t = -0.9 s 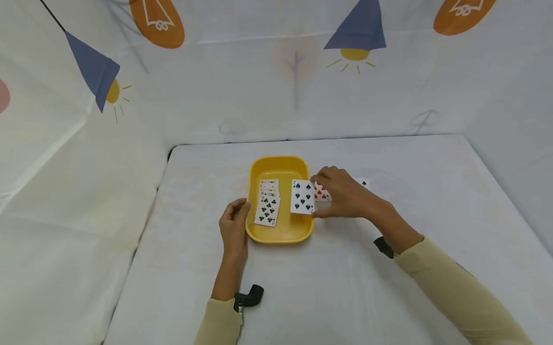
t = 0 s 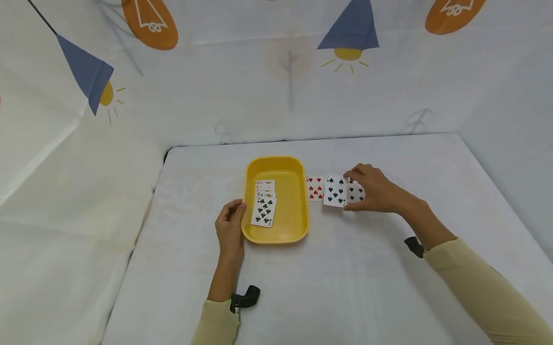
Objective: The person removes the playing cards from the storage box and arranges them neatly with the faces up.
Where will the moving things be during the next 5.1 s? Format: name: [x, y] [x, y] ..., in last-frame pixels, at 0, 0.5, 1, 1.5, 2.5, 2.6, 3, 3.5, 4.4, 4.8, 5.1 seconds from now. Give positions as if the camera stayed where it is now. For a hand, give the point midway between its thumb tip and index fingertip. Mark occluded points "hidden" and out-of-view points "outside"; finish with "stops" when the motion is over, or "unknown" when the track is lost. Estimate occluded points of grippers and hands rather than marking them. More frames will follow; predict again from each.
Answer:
seven of spades playing card: [335, 191] [355, 190] [368, 189] [375, 189] stops
right hand: [348, 195] [367, 194] [380, 194] [388, 195] [389, 195] [390, 195] [379, 195] [352, 193] [295, 205] [280, 213] [276, 215]

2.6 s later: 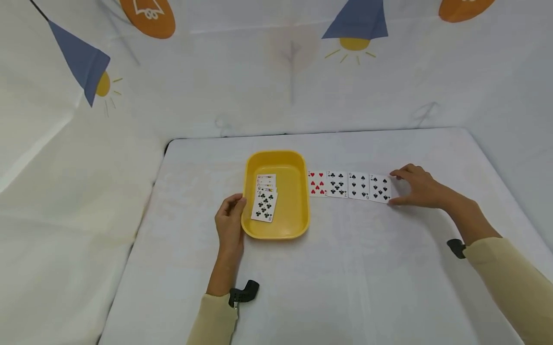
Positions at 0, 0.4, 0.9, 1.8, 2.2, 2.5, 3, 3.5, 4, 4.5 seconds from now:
nine of clubs playing card: [264, 207] [264, 207] [264, 207] [264, 207] [264, 207] [264, 207] [264, 207] [263, 206] [270, 204] [277, 202]
right hand: [394, 191] [383, 191] [354, 189] [295, 201] [280, 208] [276, 210] [274, 211] [274, 211] [281, 209] [287, 206]

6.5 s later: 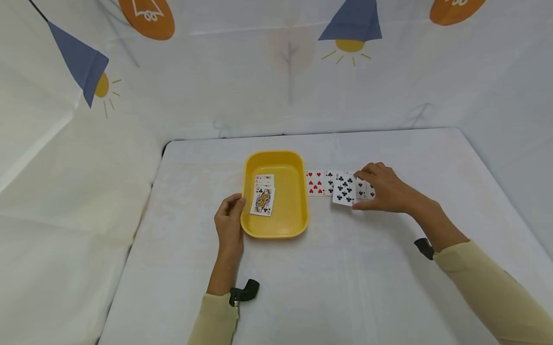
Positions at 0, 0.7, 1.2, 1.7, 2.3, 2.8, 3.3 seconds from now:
nine of clubs playing card: [344, 189] [371, 186] [390, 185] [399, 188] stops
right hand: [358, 194] [384, 192] [404, 190] [412, 192] [413, 194] [408, 189] [382, 188]

